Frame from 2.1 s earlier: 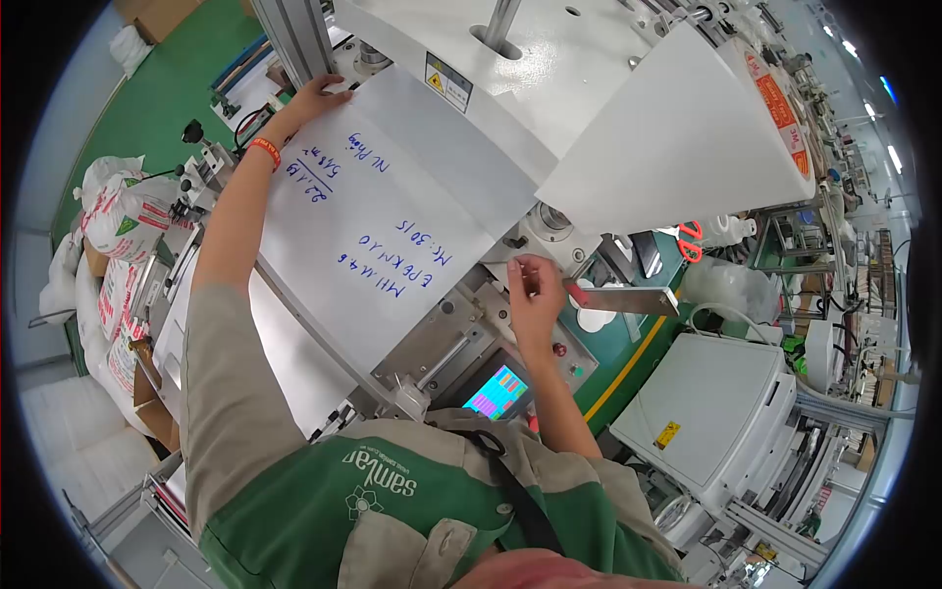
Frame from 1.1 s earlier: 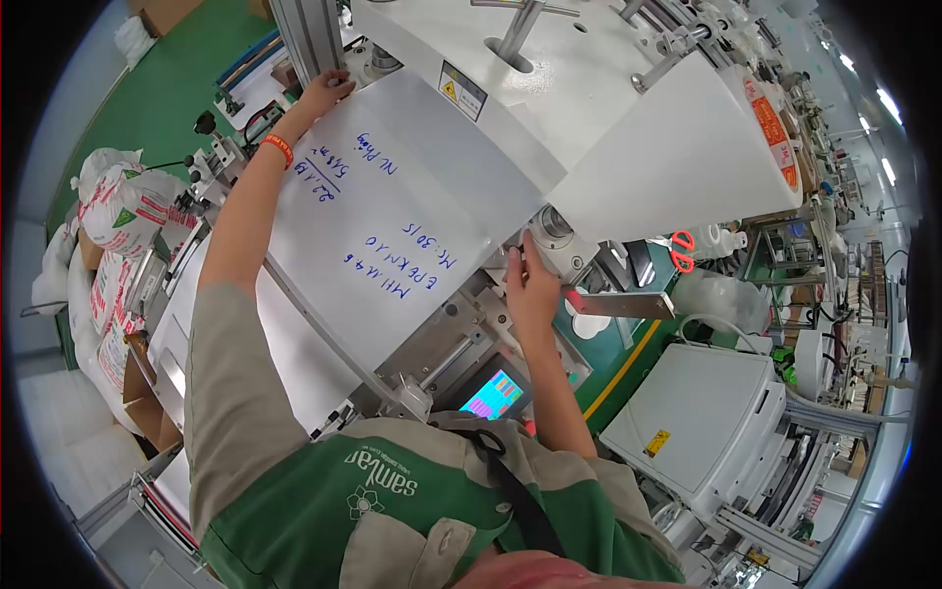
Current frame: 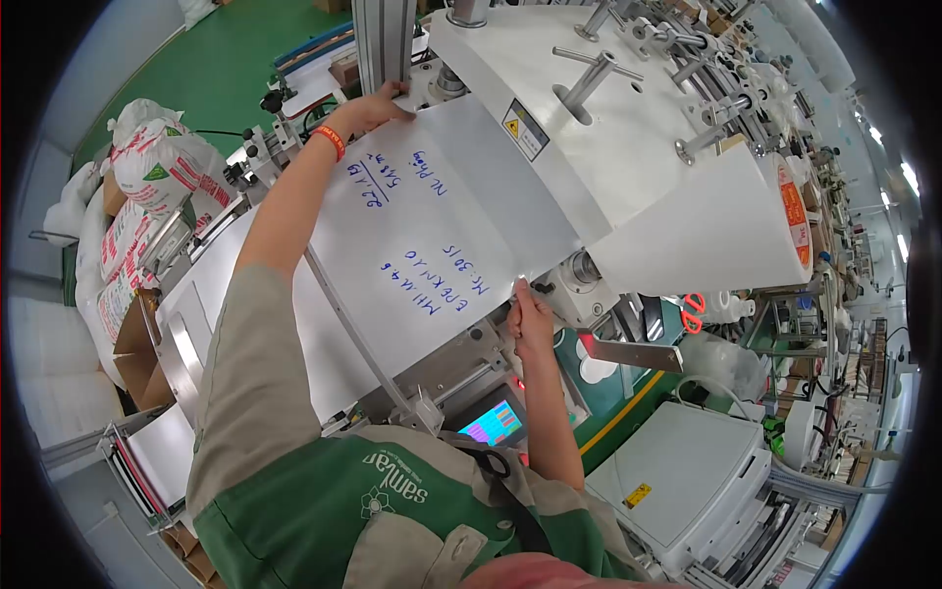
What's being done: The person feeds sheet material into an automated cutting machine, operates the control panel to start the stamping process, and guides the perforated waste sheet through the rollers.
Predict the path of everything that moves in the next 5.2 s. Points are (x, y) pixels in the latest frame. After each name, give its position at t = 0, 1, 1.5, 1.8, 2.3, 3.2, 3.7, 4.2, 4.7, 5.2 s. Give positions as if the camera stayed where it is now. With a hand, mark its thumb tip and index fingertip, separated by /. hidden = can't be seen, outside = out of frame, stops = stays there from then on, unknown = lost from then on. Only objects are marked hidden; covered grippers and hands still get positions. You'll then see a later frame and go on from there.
white sheet with blue handwriting: (424, 239) (427, 240) (429, 242) (418, 237) (424, 234) (474, 313) stops
orange-handled scissors: (690, 311) (690, 311) (690, 311) (690, 311) (690, 311) (690, 311) (690, 311) (685, 305) (681, 297) (674, 296)
left hand: (416, 116)/(409, 91) (423, 114)/(411, 114) (432, 127)/(408, 110) (492, 241)/(494, 190) (401, 165)/(383, 142) (626, 505)/(623, 499) (680, 483)/(684, 472) (699, 413)/(698, 399) (724, 390)/(721, 377) (723, 400)/(717, 388)
right hand: (524, 280)/(517, 303) (527, 277)/(513, 276) (523, 264)/(516, 261) (519, 279)/(505, 284) (540, 421)/(534, 405) (659, 510)/(644, 518) (691, 422)/(694, 409) (687, 316)/(692, 299) (701, 316)/(707, 293) (681, 281)/(678, 278)

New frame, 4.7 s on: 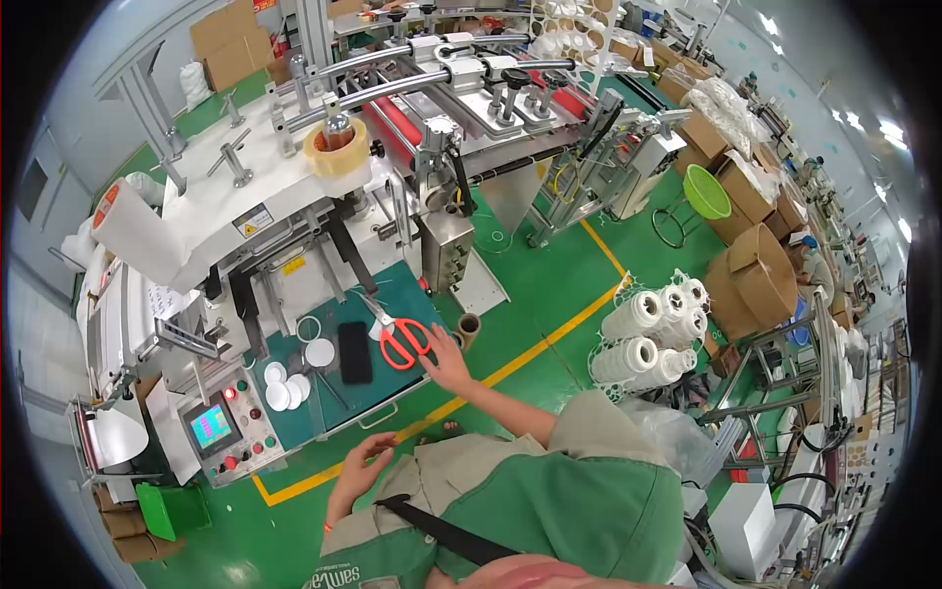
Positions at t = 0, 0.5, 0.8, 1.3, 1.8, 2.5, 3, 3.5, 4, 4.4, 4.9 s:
left hand: (391, 453)/(394, 435) (374, 464)/(371, 446) (363, 483)/(357, 464) (366, 491)/(358, 472) (368, 482)/(360, 463) (309, 469)/(303, 458) (217, 453)/(202, 448) (209, 449)/(197, 440) (237, 428)/(233, 425) (426, 407)/(437, 395) (548, 307)/(551, 304)
right hand: (421, 359)/(428, 328) (428, 322)/(447, 322) (428, 319)/(446, 317) (415, 306)/(430, 295) (417, 308)/(442, 296) (420, 315)/(441, 299) (438, 311)/(451, 311) (435, 315)/(450, 318) (440, 315)/(447, 322) (440, 330)/(445, 326) (624, 170)/(623, 163)

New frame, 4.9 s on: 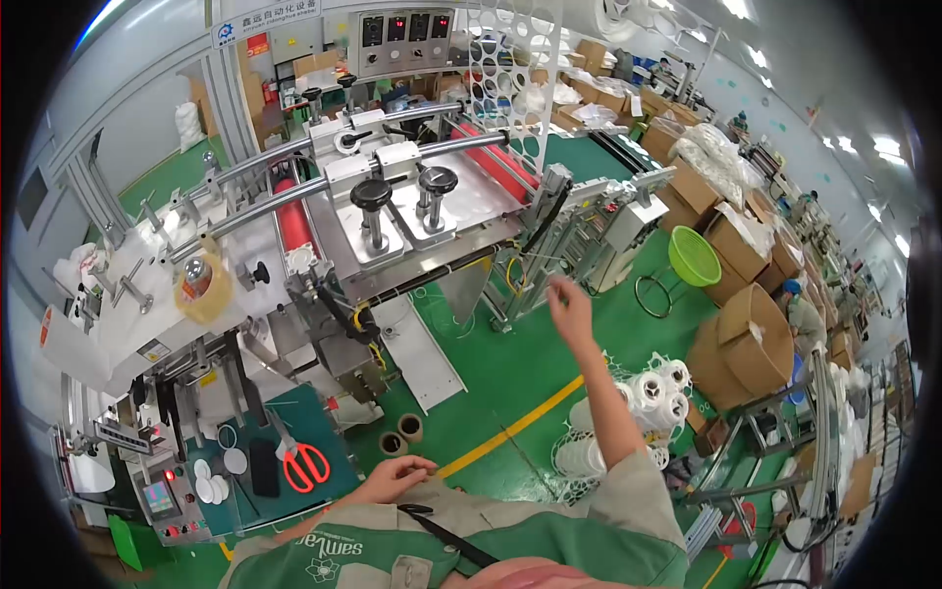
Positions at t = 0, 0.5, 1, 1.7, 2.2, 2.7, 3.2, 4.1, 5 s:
left hand: (424, 473)/(433, 466) (440, 345)/(445, 333) (457, 323)/(459, 315) (508, 274)/(503, 267) (505, 281)/(497, 272) (511, 284)/(503, 277) (508, 285)/(498, 277) (503, 285)/(492, 280) (498, 288)/(489, 279)
right hand: (550, 291)/(550, 281) (513, 41)/(514, 40) (535, 45)/(546, 48) (545, 124)/(548, 135) (528, 100)/(523, 83) (532, 117)/(531, 119) (532, 147)/(528, 143) (503, 84)/(502, 91) (501, 72)/(496, 58)

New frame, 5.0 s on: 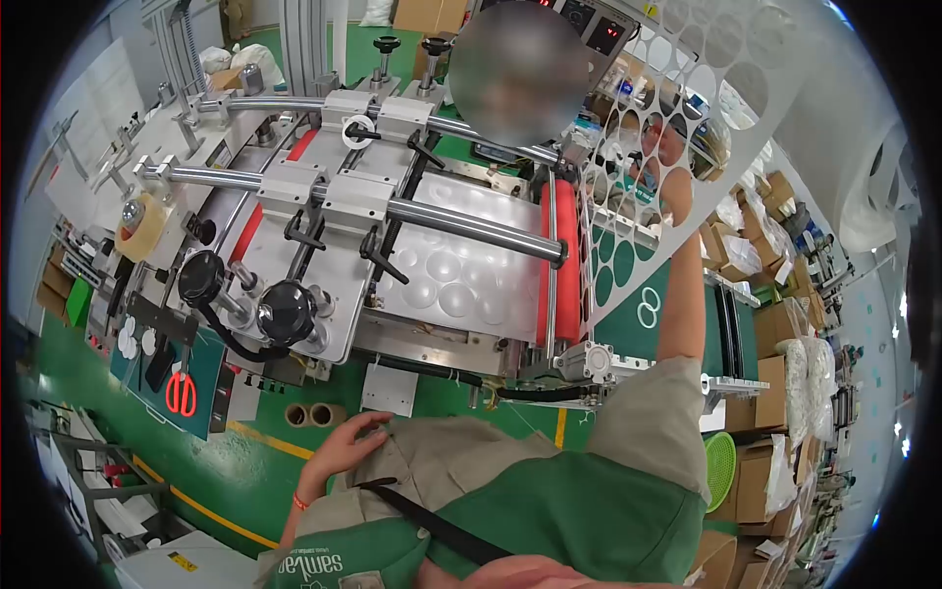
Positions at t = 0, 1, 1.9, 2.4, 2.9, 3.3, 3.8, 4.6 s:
perforated white waste sheet: (665, 155) (655, 169) (663, 171) (657, 180) (653, 170) (656, 174) (660, 162) (625, 232)
left hand: (384, 437)/(390, 416) (379, 433)/(384, 414) (370, 437)/(372, 408) (378, 434)/(382, 411) (374, 435)/(377, 413) (372, 438)/(373, 414) (371, 435)/(372, 411) (323, 514)/(326, 492)
right hand: (644, 149)/(650, 123) (673, 67)/(659, 57) (629, 238)/(625, 235) (598, 296)/(592, 287) (615, 300)/(618, 296) (587, 246)/(580, 236) (596, 255)/(598, 252) (678, 388)/(684, 368)

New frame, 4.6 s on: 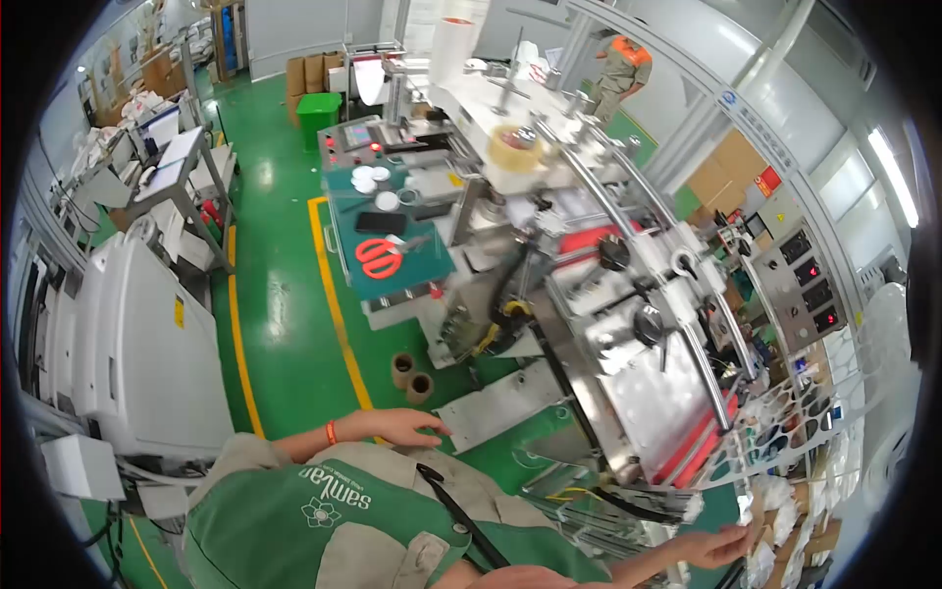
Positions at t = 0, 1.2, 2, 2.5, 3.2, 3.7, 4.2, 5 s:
left hand: (437, 445)/(449, 434) (250, 171)/(257, 167) (337, 127)/(348, 118) (337, 138)/(350, 125) (337, 139)/(349, 126) (341, 133)/(351, 123) (338, 131)/(347, 129) (337, 133)/(347, 131)
right hand: (743, 530)/(750, 524) (314, 117)/(315, 114) (337, 165)/(346, 159) stops

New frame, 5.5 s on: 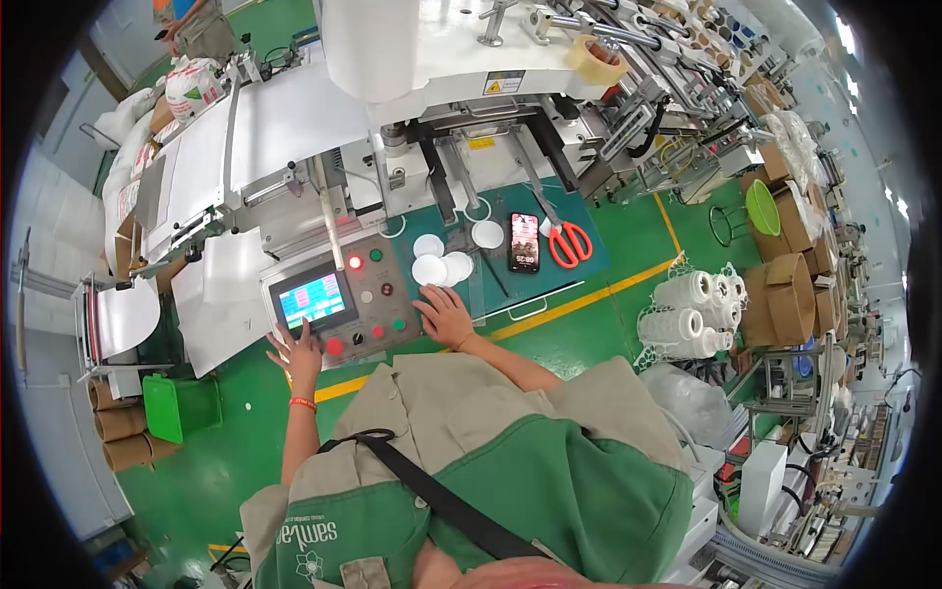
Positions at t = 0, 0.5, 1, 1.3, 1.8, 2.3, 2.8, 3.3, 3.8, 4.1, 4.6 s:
perforated white waste sheet: hidden hidden hidden hidden hidden (764, 61) (764, 61) (764, 61) (728, 43) stops
left hand: (313, 341)/(306, 320) (313, 343)/(306, 321) (313, 341)/(304, 319) (314, 341)/(300, 319) (423, 339)/(430, 331) (569, 316)/(573, 311) (662, 277)/(658, 289) (695, 181)/(691, 182) (693, 154)/(689, 156) (697, 162)/(692, 162) (700, 162)/(692, 160)
right hand: (426, 317)/(417, 300) (425, 318)/(416, 301) (424, 317)/(414, 302) (422, 319)/(412, 303) (440, 327)/(434, 304) (638, 318)/(640, 308) (711, 248)/(711, 241) (771, 149)/(769, 145) (728, 75)/(719, 66) (728, 76)/(730, 75) (740, 54)/(732, 46)

